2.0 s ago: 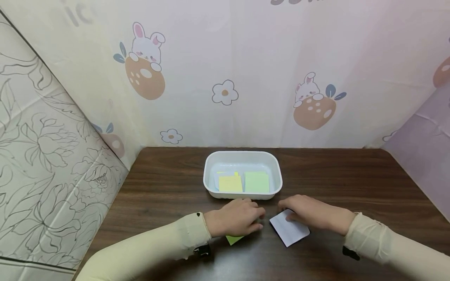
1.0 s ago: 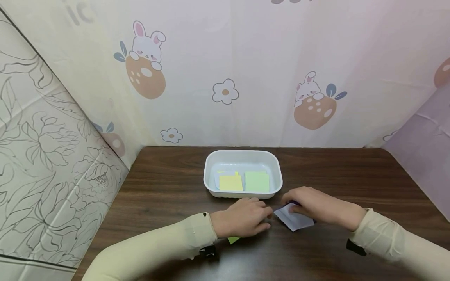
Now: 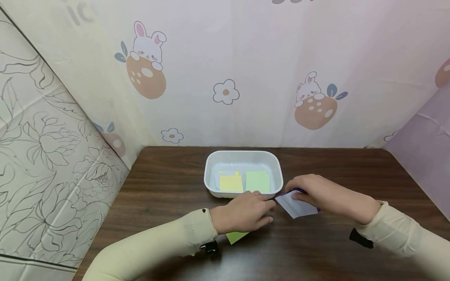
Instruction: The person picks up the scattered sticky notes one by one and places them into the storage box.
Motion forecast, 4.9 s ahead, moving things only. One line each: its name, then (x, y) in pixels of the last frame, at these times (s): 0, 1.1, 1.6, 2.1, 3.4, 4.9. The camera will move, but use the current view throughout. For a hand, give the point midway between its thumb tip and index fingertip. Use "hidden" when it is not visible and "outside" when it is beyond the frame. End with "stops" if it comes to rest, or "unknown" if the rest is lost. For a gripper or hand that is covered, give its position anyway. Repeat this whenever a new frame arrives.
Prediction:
lavender sticky note pad: (297, 205) (291, 191) (285, 186) (279, 181) (268, 176) (263, 178)
left hand: (278, 217) (270, 206) (266, 202) (261, 199) (253, 189) (248, 183)
right hand: (296, 197) (292, 184) (288, 180) (283, 174) (274, 169) (268, 171)

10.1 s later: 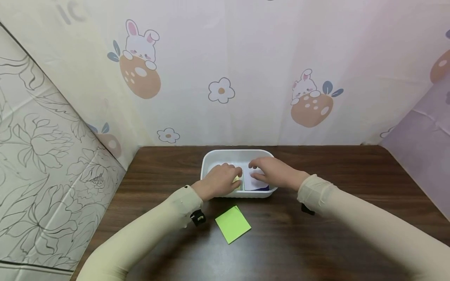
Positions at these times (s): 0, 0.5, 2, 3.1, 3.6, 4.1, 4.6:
left hand: (247, 180) (247, 181) (246, 189) (249, 204) (247, 214) (247, 221) (246, 225)
right hand: (257, 173) (257, 177) (258, 192) (256, 212) (258, 217) (258, 220) (257, 221)

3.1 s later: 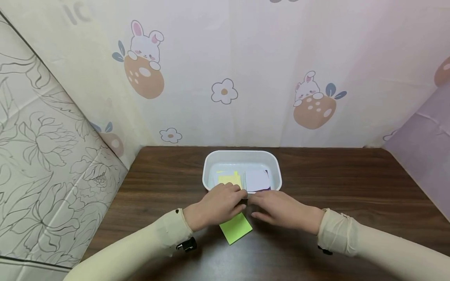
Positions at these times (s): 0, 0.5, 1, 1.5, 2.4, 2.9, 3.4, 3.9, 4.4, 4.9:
lime green sticky note pad: (235, 226) (235, 226) (237, 226) (236, 226) (236, 226) (235, 223) (234, 222) (232, 220) (231, 217) (228, 212)
left hand: (251, 205) (249, 215) (249, 222) (247, 226) (249, 228) (247, 221) (246, 213) (243, 211) (243, 206) (237, 201)
right hand: (258, 213) (260, 218) (260, 221) (259, 222) (259, 220) (259, 219) (258, 218) (258, 217) (257, 215) (256, 209)

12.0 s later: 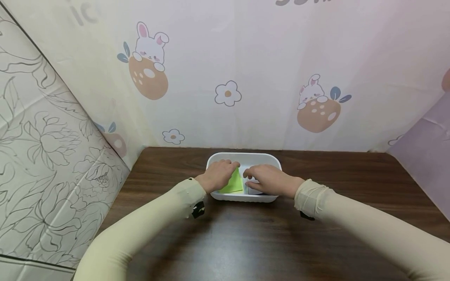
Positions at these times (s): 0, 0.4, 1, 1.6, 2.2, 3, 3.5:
left hand: (241, 172) (242, 172) (242, 174) (243, 173) (243, 164) (247, 161) (249, 168)
right hand: (253, 182) (253, 182) (252, 183) (252, 178) (257, 172) (258, 174) (257, 177)

